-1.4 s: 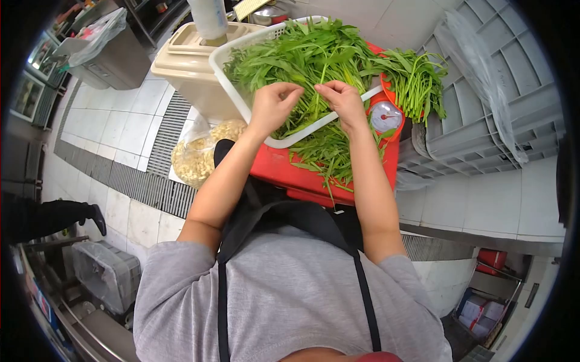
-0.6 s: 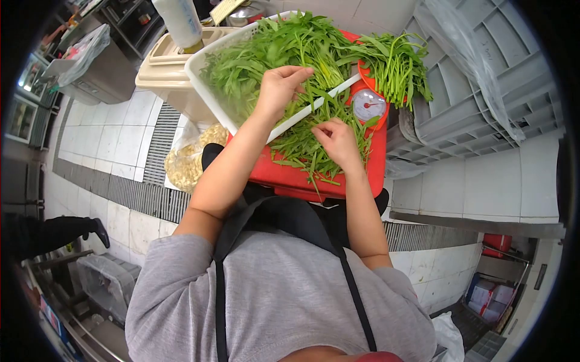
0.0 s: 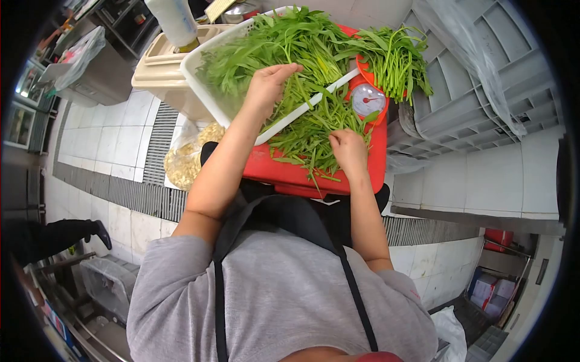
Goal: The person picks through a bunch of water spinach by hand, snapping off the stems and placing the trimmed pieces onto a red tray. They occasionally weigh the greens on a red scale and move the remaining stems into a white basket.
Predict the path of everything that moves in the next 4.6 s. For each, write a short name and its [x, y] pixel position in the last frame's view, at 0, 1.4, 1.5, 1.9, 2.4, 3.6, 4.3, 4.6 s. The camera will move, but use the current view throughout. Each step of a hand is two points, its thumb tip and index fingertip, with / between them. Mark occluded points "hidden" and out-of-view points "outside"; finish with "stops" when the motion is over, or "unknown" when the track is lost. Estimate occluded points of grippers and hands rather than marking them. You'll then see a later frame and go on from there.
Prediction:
bunch of water spinach: [254, 63] [188, 98] [195, 90] [216, 84] [219, 84] [247, 65] [181, 95] [162, 105]
left hand: [294, 66]/[299, 70] [212, 86]/[217, 102] [213, 88]/[218, 98] [241, 82]/[247, 81] [249, 89]/[258, 90] [280, 76]/[283, 79] [202, 86]/[205, 89] [187, 91]/[199, 97]
right hand: [331, 138]/[330, 132] [276, 96]/[279, 95] [276, 93]/[279, 92] [264, 92]/[268, 88] [296, 74]/[296, 78] [336, 118]/[349, 104] [307, 91]/[306, 89] [282, 98]/[282, 99]

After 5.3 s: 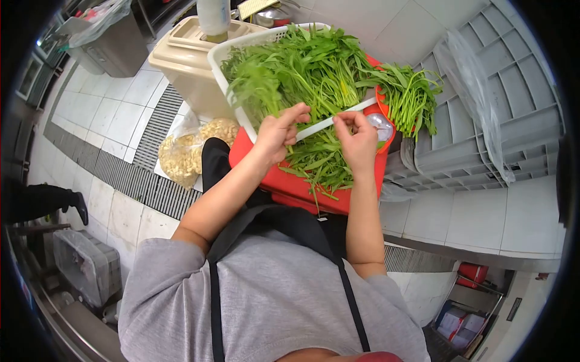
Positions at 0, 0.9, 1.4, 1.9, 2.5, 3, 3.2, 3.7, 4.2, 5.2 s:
bunch of water spinach: [259, 96] [268, 80] [302, 94] [248, 80] [232, 90] [289, 96] [300, 88] [313, 90] [284, 72] [211, 77]
left hand: [301, 106]/[306, 112] [300, 98]/[298, 101] [325, 115]/[328, 117] [254, 86]/[256, 95] [241, 89]/[241, 102] [331, 107]/[333, 106] [338, 106]/[337, 108] [349, 117]/[344, 116] [317, 95]/[311, 95] [241, 83]/[241, 74]
right hand: [337, 120]/[339, 116] [338, 144]/[338, 145] [339, 148]/[340, 146] [331, 116]/[333, 112] [327, 97]/[335, 100] [366, 143]/[362, 146] [370, 147]/[363, 148] [344, 128]/[343, 123] [351, 136]/[360, 127] [323, 100]/[327, 101]

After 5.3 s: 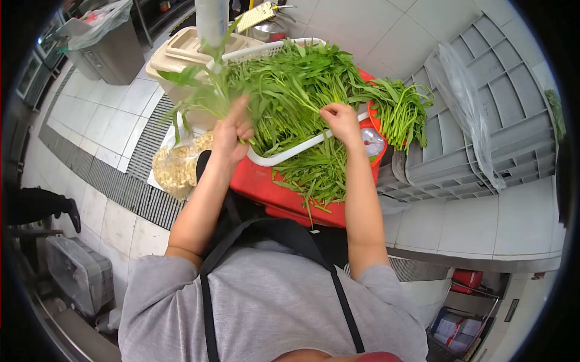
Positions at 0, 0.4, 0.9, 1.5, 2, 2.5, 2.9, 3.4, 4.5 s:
bunch of water spinach: [214, 96] [289, 111] [271, 96] [288, 107] [254, 89] [281, 118] [275, 145] [438, 93] [409, 110]
left hand: [242, 104]/[246, 98] [318, 133]/[315, 137] [296, 119]/[300, 118] [313, 137]/[318, 130] [282, 107]/[288, 109] [313, 135]/[317, 135] [252, 95]/[264, 95] [241, 95]/[242, 109] [364, 150]/[355, 128]
right hand: [322, 111]/[324, 111] [330, 151]/[329, 147] [340, 155]/[340, 153] [304, 160]/[304, 162] [345, 161]/[355, 153] [304, 166]/[299, 171] [313, 196]/[311, 197] [427, 123]/[421, 125] [373, 152]/[388, 147]

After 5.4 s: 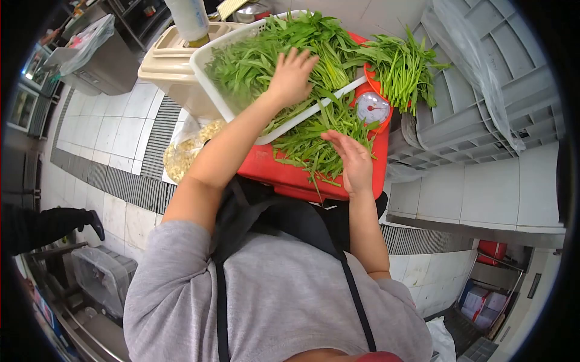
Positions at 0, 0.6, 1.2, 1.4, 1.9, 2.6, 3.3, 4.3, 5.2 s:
small bunch of water spinach: hidden hidden hidden [296, 66] [280, 90] [285, 96] [266, 86] [290, 62] [278, 61]
left hand: [310, 82]/[316, 56] [283, 92]/[296, 77] [261, 92]/[265, 81] [260, 95]/[252, 105] [309, 109]/[310, 111] [320, 116]/[319, 124] [301, 102]/[305, 96] [316, 80]/[318, 81] [307, 83]/[308, 84]
right hand: [346, 137]/[328, 133] [340, 162]/[338, 157] [310, 93]/[311, 91] [314, 75]/[318, 78] [317, 113]/[319, 115] [330, 128]/[326, 126] [314, 94]/[317, 93] [351, 132]/[345, 130] [357, 134]/[363, 129]

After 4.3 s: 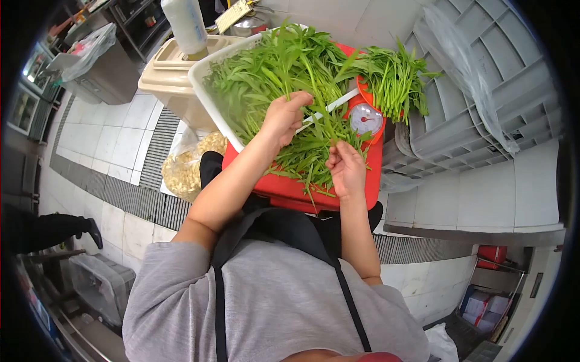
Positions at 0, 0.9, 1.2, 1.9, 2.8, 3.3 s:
small bunch of water spinach: [283, 76] [271, 76] [266, 81] [188, 102] [269, 80] [268, 88]
left hand: [307, 94]/[310, 95] [299, 96]/[300, 97] [299, 105]/[302, 105] [209, 96]/[220, 97] [299, 100]/[301, 98] [298, 102]/[303, 102]
right hand: [342, 143]/[336, 141] [349, 145]/[355, 140] [305, 127]/[306, 121] [293, 107]/[297, 109] [314, 124]/[316, 115] [322, 118]/[316, 113]

